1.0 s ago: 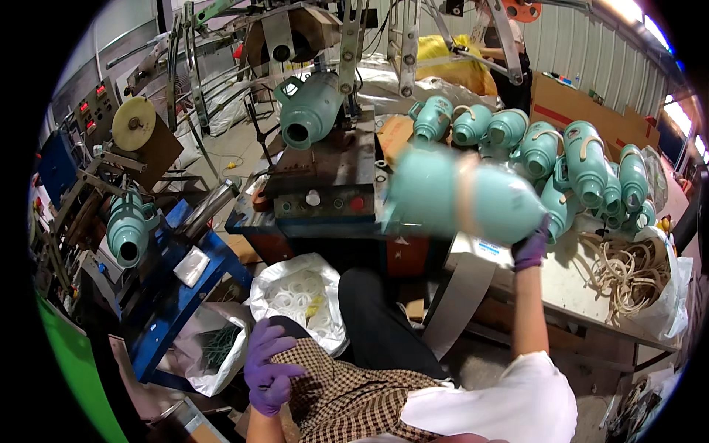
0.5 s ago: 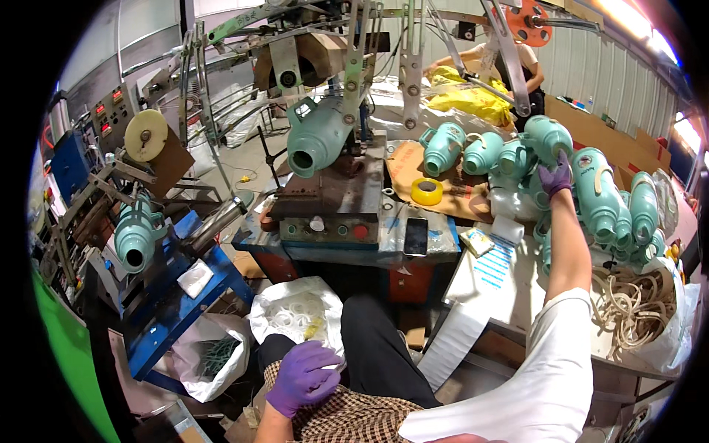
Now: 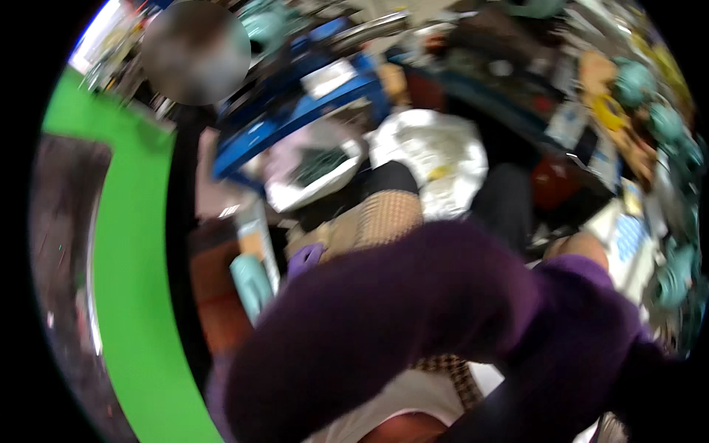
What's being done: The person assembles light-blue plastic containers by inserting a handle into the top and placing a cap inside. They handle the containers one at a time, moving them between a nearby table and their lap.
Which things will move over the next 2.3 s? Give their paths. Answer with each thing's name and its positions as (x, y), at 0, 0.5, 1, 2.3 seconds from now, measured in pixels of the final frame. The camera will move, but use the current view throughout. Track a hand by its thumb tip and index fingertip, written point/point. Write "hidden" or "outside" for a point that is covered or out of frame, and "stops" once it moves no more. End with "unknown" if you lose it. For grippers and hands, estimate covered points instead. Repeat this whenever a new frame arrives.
light-blue container with side grip: (253, 286) (253, 286) (245, 285) (303, 240)
left hand: (317, 254)/(319, 249) (277, 348)/(290, 345) (263, 317)/(264, 317) (355, 247)/(331, 218)
right hand: (465, 294)/(414, 262) (268, 331)/(246, 324) (479, 435)/outside (358, 275)/(339, 247)

